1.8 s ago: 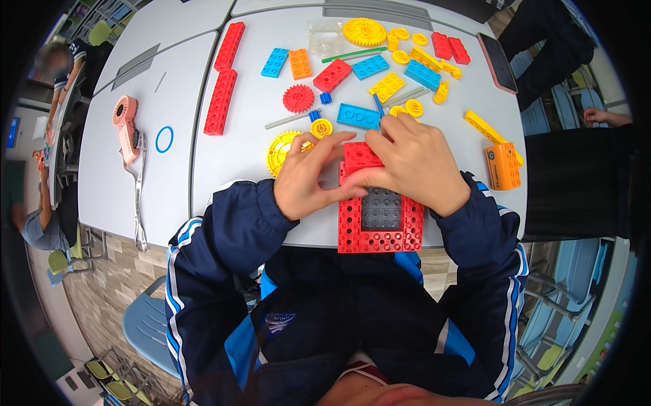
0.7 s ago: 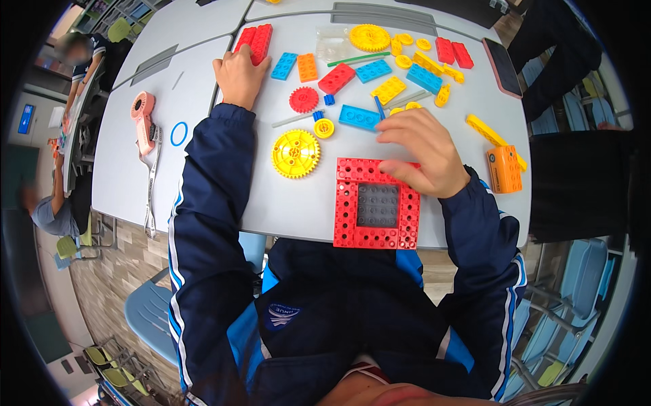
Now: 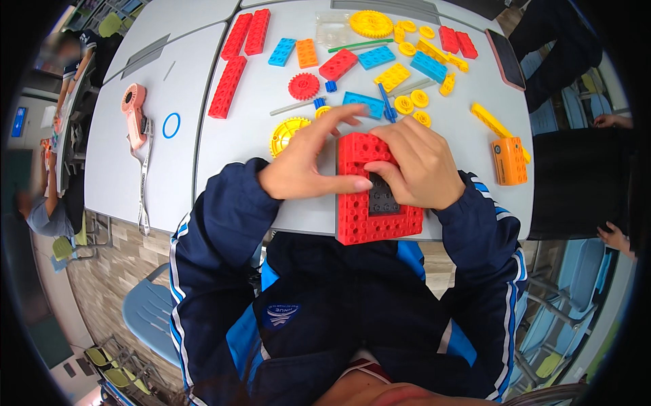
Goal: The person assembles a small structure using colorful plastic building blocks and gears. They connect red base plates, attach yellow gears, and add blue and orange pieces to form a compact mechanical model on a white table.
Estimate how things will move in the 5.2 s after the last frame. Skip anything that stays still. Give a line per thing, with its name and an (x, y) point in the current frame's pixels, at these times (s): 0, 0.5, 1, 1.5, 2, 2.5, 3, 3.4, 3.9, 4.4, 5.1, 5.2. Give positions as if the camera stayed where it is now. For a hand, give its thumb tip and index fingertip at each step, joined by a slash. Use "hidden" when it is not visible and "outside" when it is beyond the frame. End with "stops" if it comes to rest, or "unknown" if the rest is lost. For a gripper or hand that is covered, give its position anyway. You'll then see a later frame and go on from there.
long red brick: (372, 149) (377, 161) (388, 127) (467, 118) (439, 114) (390, 125) (246, 82) (245, 82) (248, 80) (243, 83) stops
long red brick: (412, 213) (416, 218) (418, 211) (425, 176) (425, 177) (426, 185) (428, 195) (428, 195) (428, 195) (428, 195) (423, 178) (422, 176)
long red brick: (352, 201) (357, 207) (356, 200) (358, 188) stops
short red brick: (387, 226) (390, 234) (387, 238) (397, 216) (396, 215) (397, 214) stops
short red brick: hidden hidden (383, 167) (387, 149) (386, 148) (384, 149) (381, 151) (381, 151) (381, 151) (381, 151) hidden hidden
dark gray base plate: (382, 205) (390, 212) (387, 214) (393, 194) (393, 194) (394, 195) (394, 195) (394, 195) (394, 195) (394, 195) (395, 191) (398, 190)
dark gray base plate: (378, 185) (384, 188) (389, 190) (389, 171) (388, 170) (388, 172) (386, 174) (386, 174) (386, 174) (386, 174) (399, 167) (400, 171)
left hand: (364, 183)/(369, 112) (371, 203)/(382, 153) (371, 207)/(387, 156) (364, 192)/(372, 141) (364, 189)/(369, 139) (367, 190)/(374, 130) (251, 104)/(240, 81) (251, 103)/(239, 80) (240, 101)/(233, 85) (231, 103)/(226, 88) (394, 215)/(400, 140) (402, 218)/(404, 138)
right hand: (368, 166)/(377, 137) (347, 176)/(369, 143) (357, 154)/(392, 138) (506, 88)/(454, 87) (475, 133)/(421, 94) (365, 176)/(345, 159) (372, 166)/(363, 131) (374, 161)/(363, 132) (374, 158)/(362, 133) (386, 150)/(378, 130) (400, 172)/(407, 132) (400, 166)/(409, 134)

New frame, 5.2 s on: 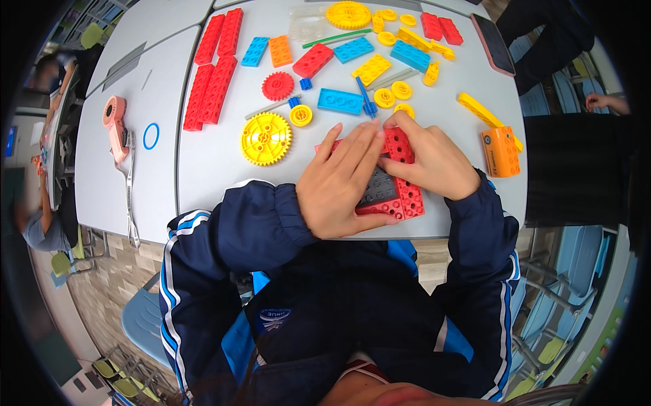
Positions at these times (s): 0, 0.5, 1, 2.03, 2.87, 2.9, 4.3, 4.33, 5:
long red brick: (406, 173) (404, 172) (424, 164) (188, 174) stops
long red brick: (337, 187) (337, 187) (337, 187) (337, 187) (344, 164) (344, 162) (367, 161) stops
short red brick: (382, 210) (382, 214) (382, 214) (378, 211) (335, 211) (335, 211) (334, 201) stops
short red brick: hidden hidden (381, 144) (366, 142) (394, 175) (394, 174) (399, 204) stops
dark gray base plate: (380, 191) (381, 191) (387, 189) (378, 192) (354, 206) (355, 205) (348, 204) (347, 204) (351, 197)
dark gray base plate: (380, 171) (381, 167) (389, 157) (374, 161) (384, 189) (382, 188) (383, 206) (382, 207) (386, 198)
left hand: (387, 218)/(384, 134) (390, 212)/(377, 130) (390, 210)/(375, 129) (198, 185)/(175, 162) (319, 218)/(288, 165) (333, 218)/(301, 161) (371, 223)/(318, 147) (371, 223)/(319, 147) (381, 211)/(311, 142)
right hand: (384, 163)/(391, 128) (392, 166)/(392, 138) (415, 147)/(422, 112) (389, 160)/(385, 130) (401, 196)/(394, 164) (402, 195)/(394, 163) (361, 175)/(371, 152) (360, 175)/(371, 153) (374, 177)/(363, 137)

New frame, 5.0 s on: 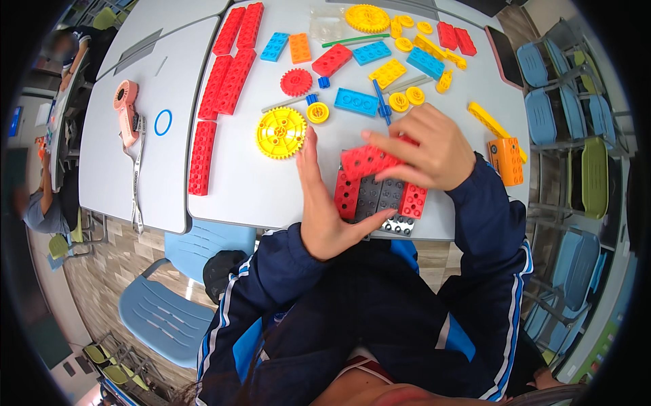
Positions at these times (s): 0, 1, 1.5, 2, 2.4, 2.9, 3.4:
long red brick: (378, 157) (220, 156) stops
short red brick: (346, 194) (346, 194) (346, 194) (344, 195) (347, 205) stops
left hand: (389, 210)/(329, 138) (223, 176)/(210, 171) (226, 175)/(215, 170) (351, 214)/(352, 167) (357, 229)/(360, 178) (360, 230)/(363, 189) (362, 223)/(360, 177)
right hand: (385, 176)/(377, 136) (366, 210)/(351, 172) (384, 198)/(375, 161) (385, 224)/(379, 185) (380, 221)/(374, 191) (379, 213)/(376, 192) (379, 207)/(374, 186)

